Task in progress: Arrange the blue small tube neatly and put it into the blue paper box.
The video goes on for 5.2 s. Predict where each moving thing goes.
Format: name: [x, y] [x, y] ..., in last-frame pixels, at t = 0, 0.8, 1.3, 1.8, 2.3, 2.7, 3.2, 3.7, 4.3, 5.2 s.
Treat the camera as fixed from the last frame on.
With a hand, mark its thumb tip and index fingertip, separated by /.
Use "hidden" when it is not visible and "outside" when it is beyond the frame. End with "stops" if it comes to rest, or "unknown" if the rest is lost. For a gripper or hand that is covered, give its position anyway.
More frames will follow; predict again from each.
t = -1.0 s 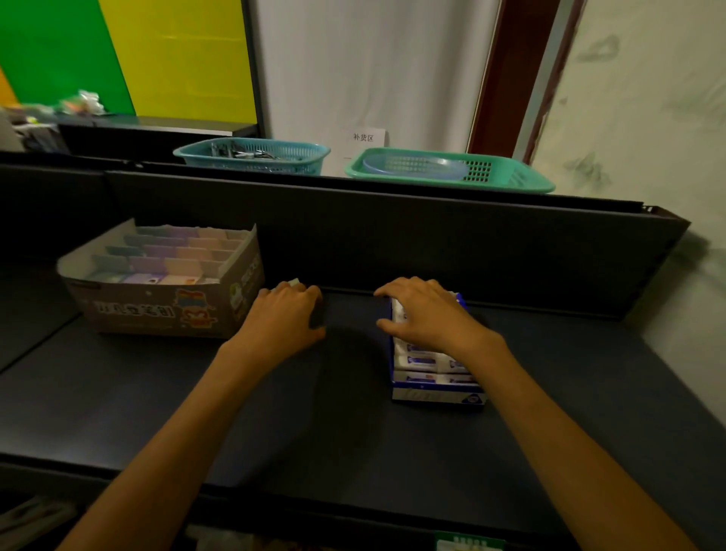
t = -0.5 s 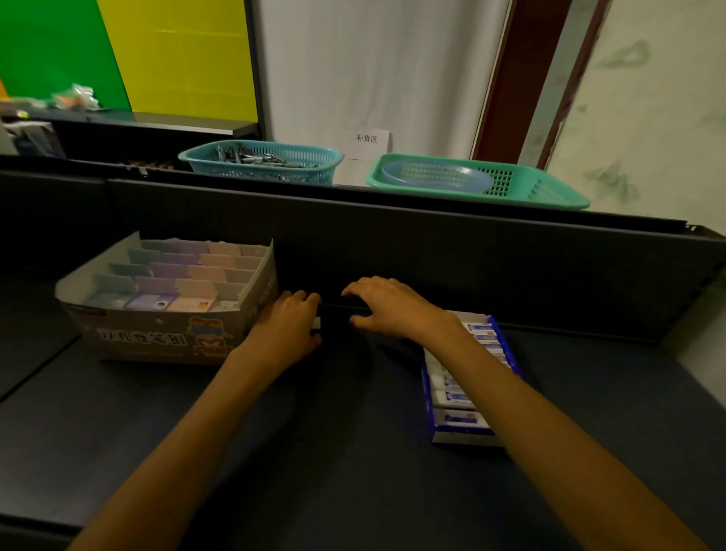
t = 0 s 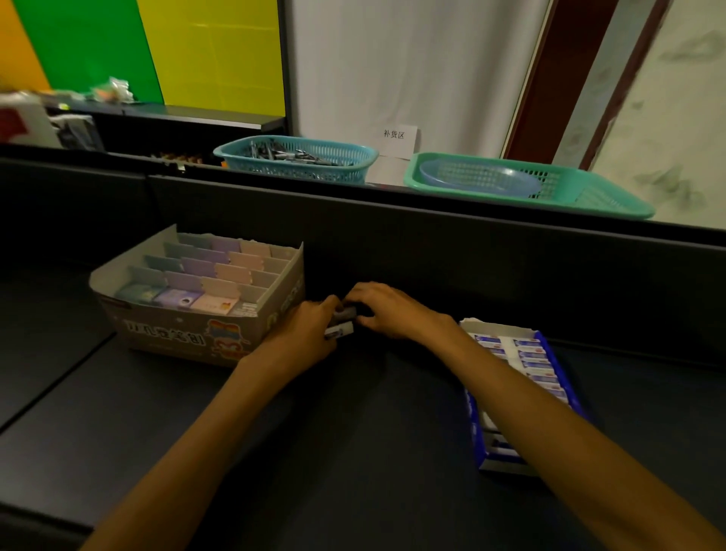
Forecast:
small white and blue tube: [338, 331] [340, 335] [370, 336] [407, 339] [437, 342] [461, 353] [490, 371] [504, 407] [500, 425] [501, 419]
small white and blue tube: [346, 314] [370, 331] [412, 340] [467, 342] [512, 348] [556, 361] [601, 394] [606, 442] [587, 462] [591, 457]
left hand: [337, 337]/[343, 302] [337, 340]/[350, 316] [371, 349]/[377, 323] [415, 351]/[426, 331] [448, 354]/[459, 325] [474, 366]/[485, 338] [507, 388]/[516, 353] [521, 424]/[532, 396] [512, 435]/[524, 420] [510, 437]/[523, 425]
right hand: [356, 317]/[340, 300] [376, 334]/[365, 314] [420, 343]/[408, 322] [464, 352]/[456, 327] [491, 363]/[488, 335] [518, 372]/[522, 344] [559, 390]/[550, 356] [573, 430]/[563, 399] [556, 447]/[533, 421] [572, 450]/[547, 428]

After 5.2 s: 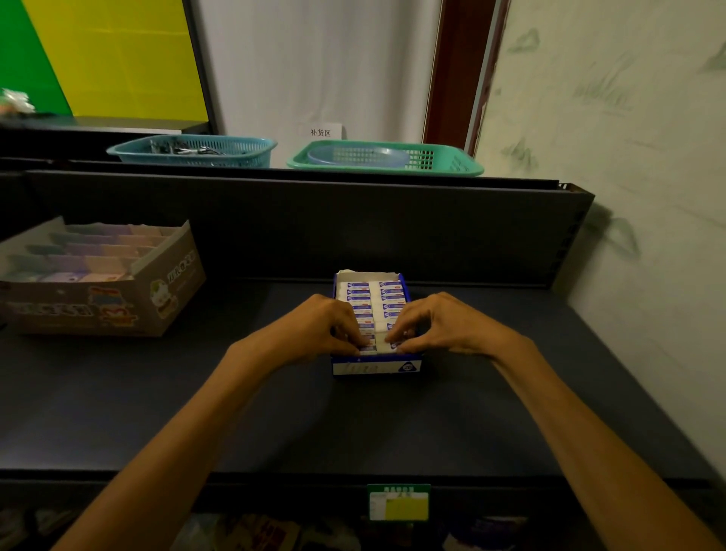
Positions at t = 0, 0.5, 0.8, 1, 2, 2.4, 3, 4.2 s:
small white and blue tube: [361, 341] [360, 340] [360, 338] [360, 337] [347, 330] [347, 330] [347, 330] hidden
blue paper box: [374, 324] [374, 324] [374, 324] [374, 324] [374, 322] [362, 314] [353, 312] [353, 312]
left hand: [354, 346]/[368, 337] [354, 346]/[367, 335] [355, 341]/[364, 319] [355, 343]/[363, 322] [356, 347]/[344, 301] [342, 350]/[331, 294] [290, 313]/[280, 260] [87, 290]/[95, 282]
right hand: [401, 348]/[386, 336] [400, 348]/[388, 339] [396, 342]/[382, 323] [396, 342]/[381, 320] [397, 355]/[398, 300] [375, 358]/[385, 290] [327, 308]/[335, 262] [139, 279]/[155, 266]

